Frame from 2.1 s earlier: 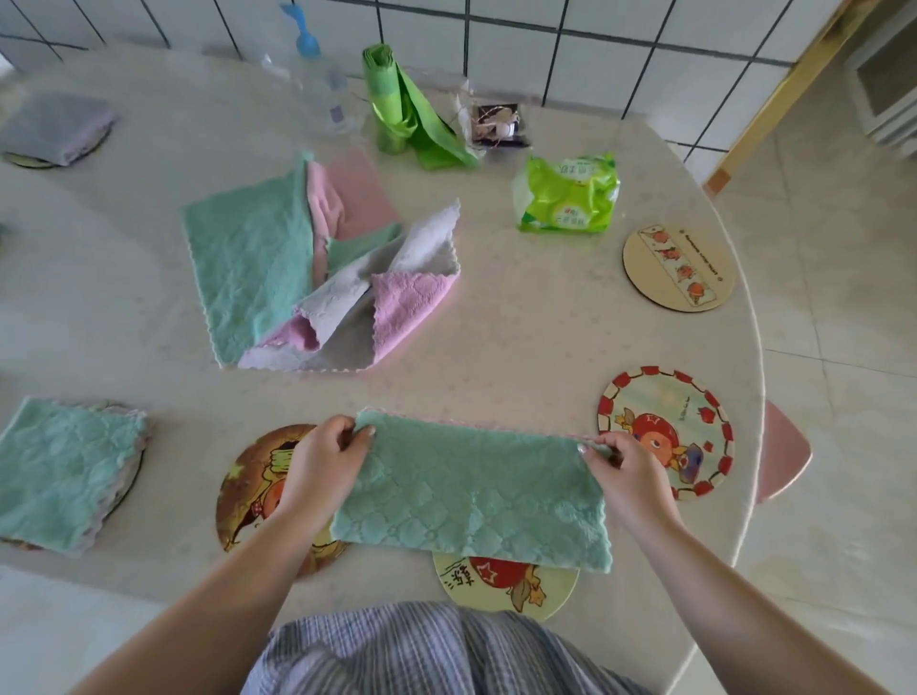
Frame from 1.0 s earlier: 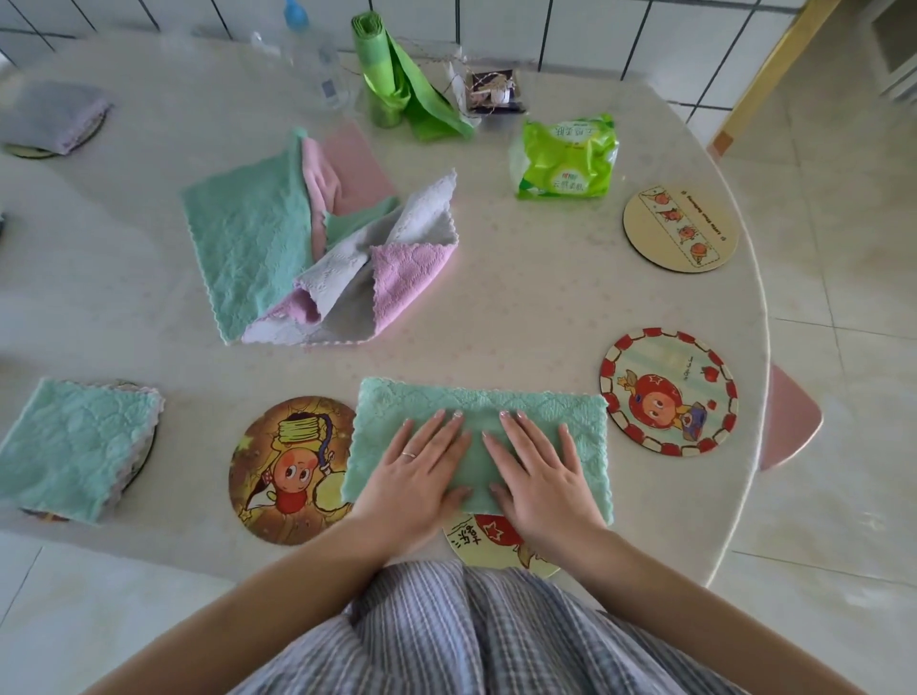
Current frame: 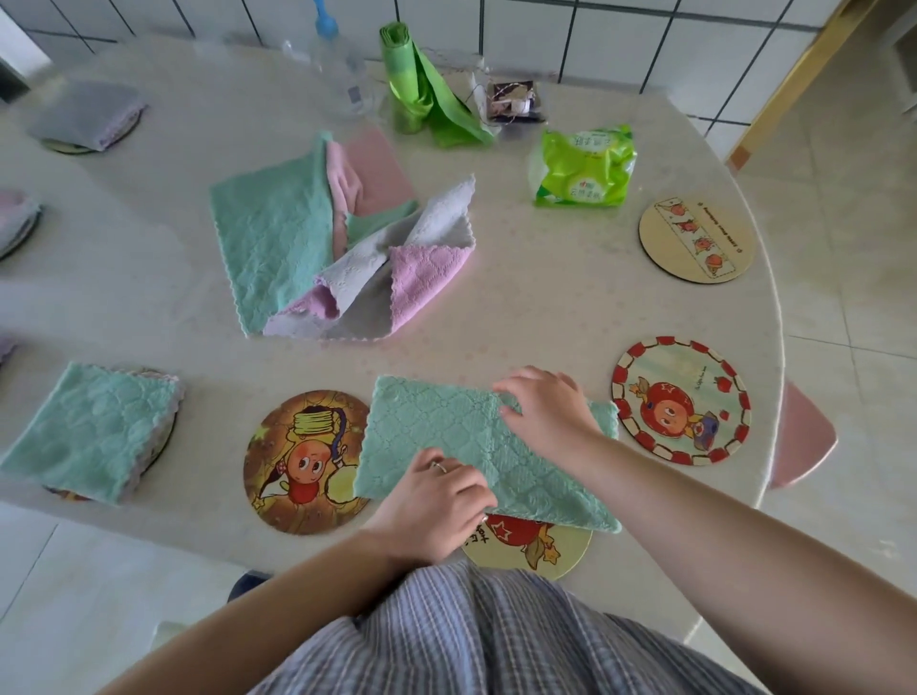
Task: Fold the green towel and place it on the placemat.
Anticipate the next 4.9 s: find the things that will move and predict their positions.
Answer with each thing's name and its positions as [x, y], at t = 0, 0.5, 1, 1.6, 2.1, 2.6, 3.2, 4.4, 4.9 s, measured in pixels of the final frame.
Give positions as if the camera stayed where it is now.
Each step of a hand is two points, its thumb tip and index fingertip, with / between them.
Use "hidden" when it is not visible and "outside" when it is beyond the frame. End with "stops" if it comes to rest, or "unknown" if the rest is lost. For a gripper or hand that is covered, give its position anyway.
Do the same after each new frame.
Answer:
green towel: [487, 451] [484, 453] [518, 479] [516, 478] [516, 492] [519, 492] [526, 438] [527, 427] [525, 428]
left hand: [486, 520]/[494, 510] [483, 504]/[486, 513] [436, 462]/[442, 465] [458, 481]/[455, 419] [433, 522]/[459, 498] [445, 523]/[457, 526] [470, 415]/[478, 411] [526, 445]/[516, 396] [481, 421]/[448, 362]
right hand: [497, 400]/[488, 375] [492, 405]/[491, 393] [543, 412]/[542, 397] [564, 483]/[567, 417] [578, 547]/[544, 516] [564, 567]/[547, 547] [581, 451]/[579, 454] [522, 444]/[538, 402] [575, 457]/[593, 406]

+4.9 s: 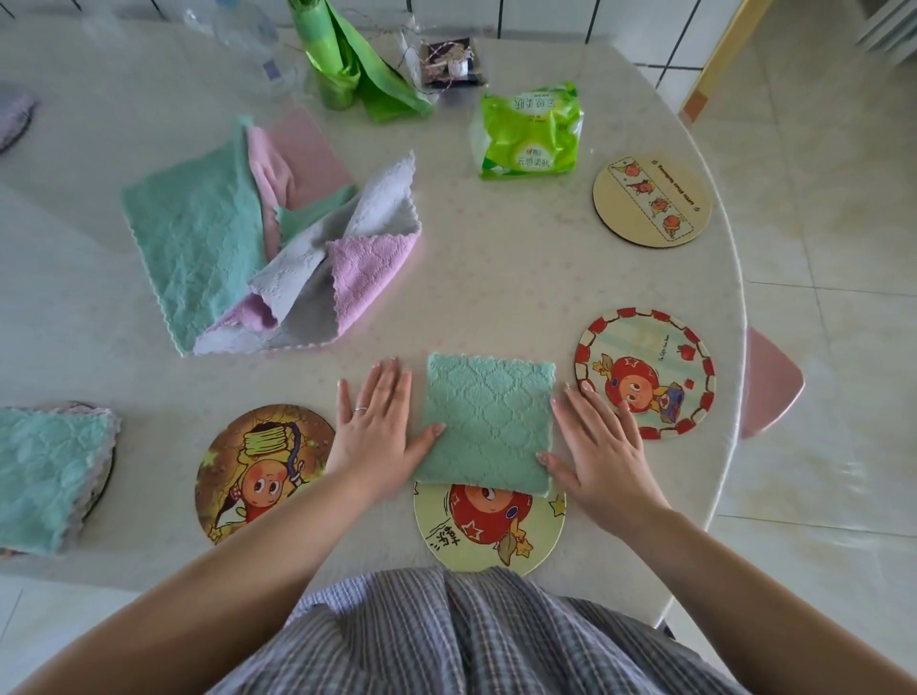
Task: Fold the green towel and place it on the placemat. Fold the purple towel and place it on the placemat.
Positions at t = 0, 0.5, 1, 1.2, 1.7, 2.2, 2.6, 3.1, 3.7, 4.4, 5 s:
green towel: [487, 423] [485, 423] [313, 462] [255, 474] [250, 481] [257, 479] [255, 465] stops
purple towel with grey underside: [327, 268] [327, 268] [327, 268] [327, 268] [327, 268] [327, 268] [330, 267] [356, 272] [335, 260] [417, 243] [457, 106]
left hand: [441, 421]/[402, 360] [434, 418]/[427, 398] [268, 457]/[250, 457] [215, 477]/[219, 478] [216, 490]/[238, 454] [230, 512]/[259, 451] [187, 346]/[216, 327] [213, 342]/[229, 303] [178, 238]/[176, 211] [182, 65]/[178, 24] outside
right hand: [540, 447]/[557, 390] [521, 425]/[537, 385] [375, 468]/[358, 460] [315, 480]/[294, 466] [311, 501]/[289, 475] [274, 506]/[304, 460] [276, 397]/[301, 379] [359, 353]/[359, 327] [384, 276]/[368, 261] [594, 173]/[591, 164] outside

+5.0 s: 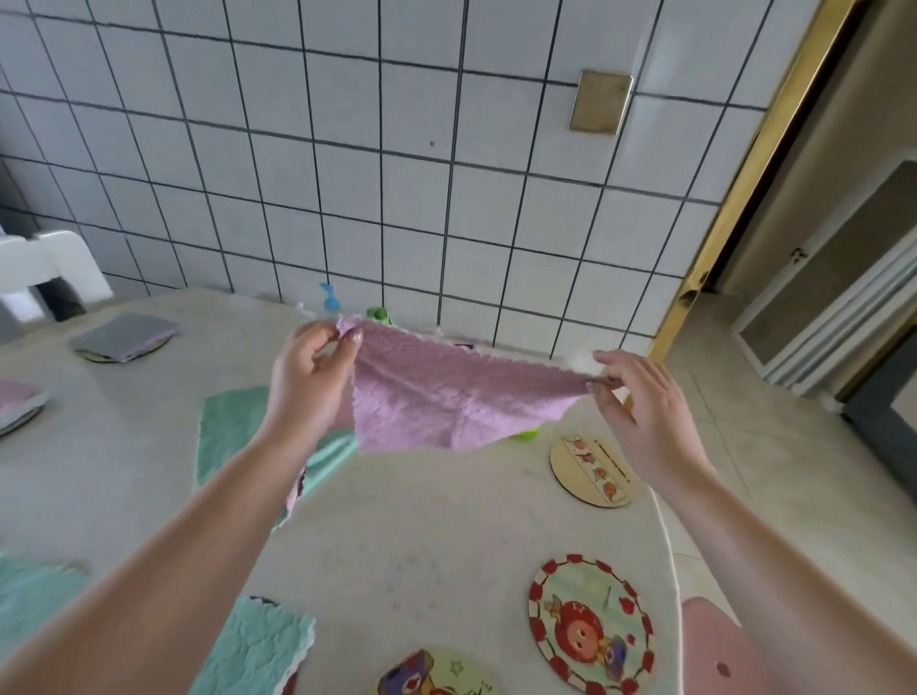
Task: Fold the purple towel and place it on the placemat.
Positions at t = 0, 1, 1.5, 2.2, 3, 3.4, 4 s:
purple towel with grey underside: [456, 394] [478, 620] [475, 614] stops
left hand: [360, 328]/[364, 346] [377, 575]/[373, 598] [385, 539]/[379, 560] [394, 534]/[383, 552] [442, 617]/[433, 573] [405, 597]/[384, 542] [471, 658]/[475, 648]
right hand: [593, 383]/[590, 372] [581, 602]/[575, 605] [570, 557]/[572, 557] [568, 542]/[578, 549] [508, 631]/[517, 593] [554, 633]/[568, 600] [483, 543]/[485, 535]

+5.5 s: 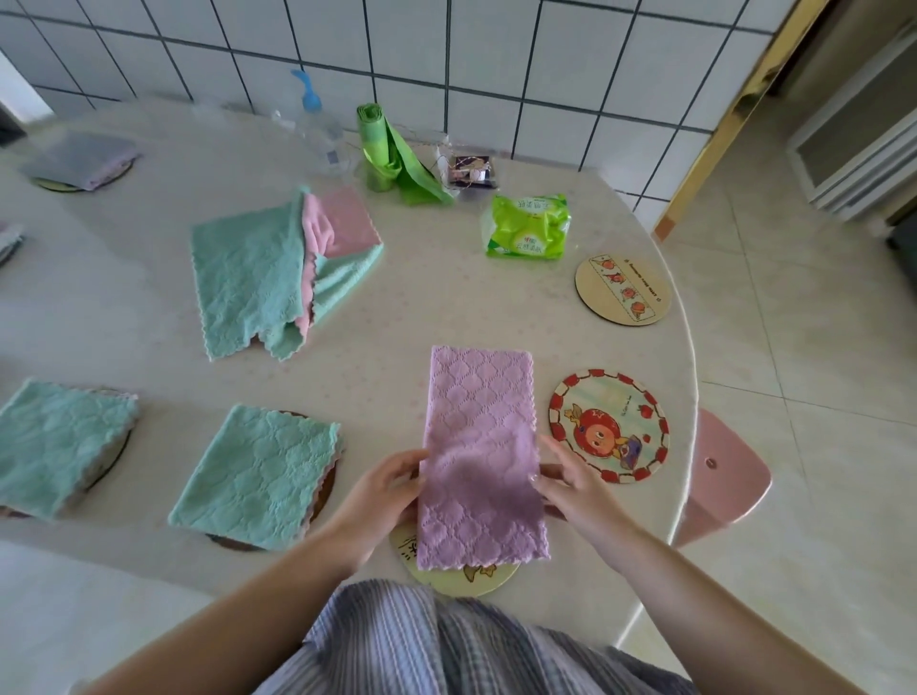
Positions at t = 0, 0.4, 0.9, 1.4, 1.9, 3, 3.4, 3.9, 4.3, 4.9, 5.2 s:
purple towel with grey underside: [481, 456] [480, 466] [481, 463] [488, 421] [485, 421] [485, 423] [483, 421] [479, 448] [463, 527] [464, 516] [462, 515]
left hand: [426, 479]/[435, 456] [406, 522]/[434, 507] [417, 523]/[431, 502] [443, 404]/[439, 425] [446, 387]/[450, 403] [468, 427]/[454, 384] [438, 421]/[428, 385] [429, 426]/[418, 393] [411, 511]/[402, 471] [414, 503]/[417, 452] [443, 553]/[442, 497]
right hand: [526, 479]/[532, 430] [538, 520]/[510, 505] [527, 534]/[514, 529] [539, 422]/[535, 442] [531, 408]/[524, 419] [506, 436]/[516, 402] [515, 432]/[538, 393] [516, 449]/[532, 422] [501, 542]/[516, 503] [517, 538]/[534, 487] [484, 557]/[494, 495]

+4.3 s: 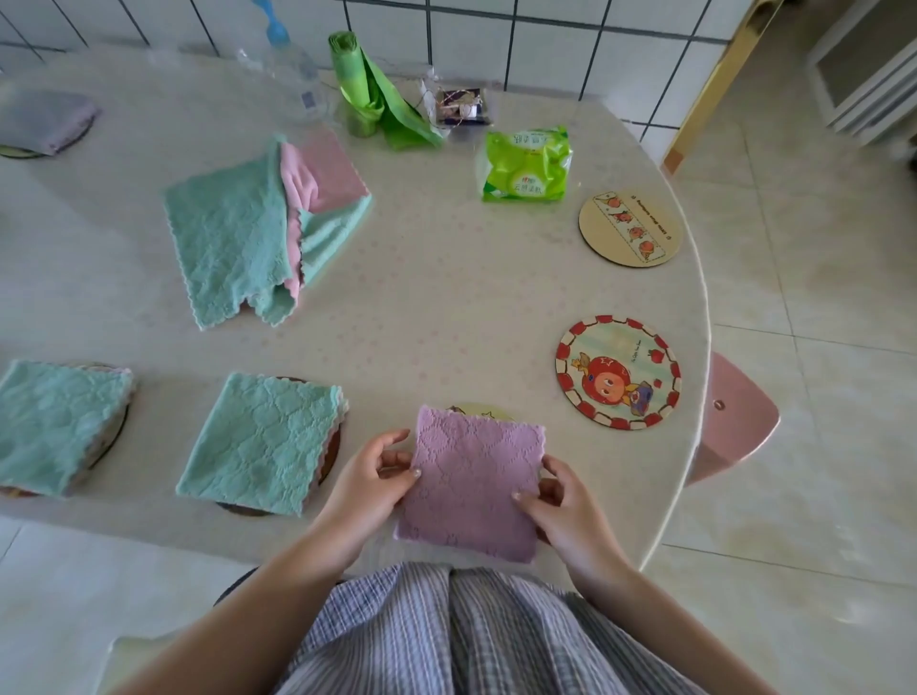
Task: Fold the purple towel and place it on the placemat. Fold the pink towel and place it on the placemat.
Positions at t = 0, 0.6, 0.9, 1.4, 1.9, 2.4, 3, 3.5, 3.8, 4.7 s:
purple towel with grey underside: [473, 481] [474, 474] [472, 473] [481, 407] stops
pink towel with green underside: [229, 236] [229, 236] [229, 236] [229, 236] [229, 236] [224, 215] [207, 138] [282, 165] [365, 162] [509, 117]
left hand: [419, 470]/[408, 431] [422, 462]/[421, 411] [453, 508]/[449, 454] [377, 421]/[393, 405] [221, 338]/[222, 311] [201, 297]/[204, 273] [71, 74]/[82, 46] outside outside [311, 41]/[310, 19]
right hand: [512, 494]/[525, 455] [527, 489]/[543, 439] [495, 509]/[503, 448] [455, 443]/[452, 416] [283, 331]/[291, 299] [258, 282]/[260, 258] [190, 86]/[205, 68] [397, 136]/[388, 115] [541, 119]/[546, 110] [723, 5]/[697, 24]

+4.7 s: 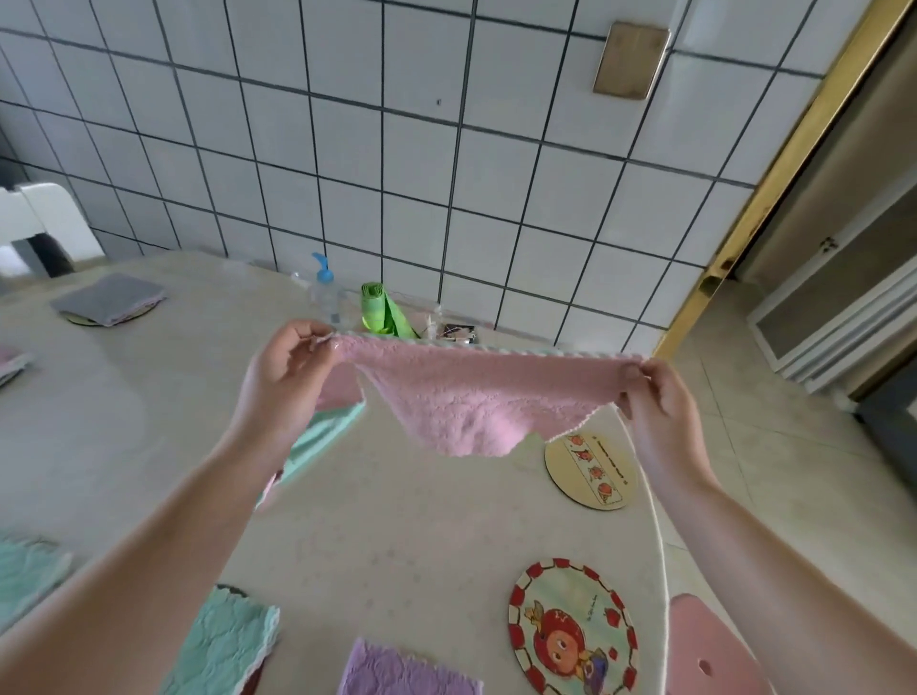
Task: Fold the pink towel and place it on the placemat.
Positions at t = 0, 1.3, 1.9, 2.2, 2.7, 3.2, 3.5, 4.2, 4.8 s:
pink towel with green underside: [480, 390] [465, 572] [466, 560] [463, 565] [464, 565] [460, 562] [460, 567] [471, 542] [460, 535]
left hand: [335, 344]/[338, 333] [379, 504]/[380, 501] [403, 510]/[402, 495] [448, 589]/[457, 560] [385, 567]/[389, 538] [438, 621]/[457, 607] [451, 638]/[462, 614] [415, 529]/[428, 524] [428, 525]/[424, 483]
right hand: [627, 364]/[611, 371] [567, 536]/[566, 534] [538, 546]/[539, 524] [468, 588]/[469, 554] [538, 597]/[540, 578] [501, 531]/[491, 512] [470, 510]/[464, 495] [501, 496]/[493, 473] [498, 529]/[503, 492]

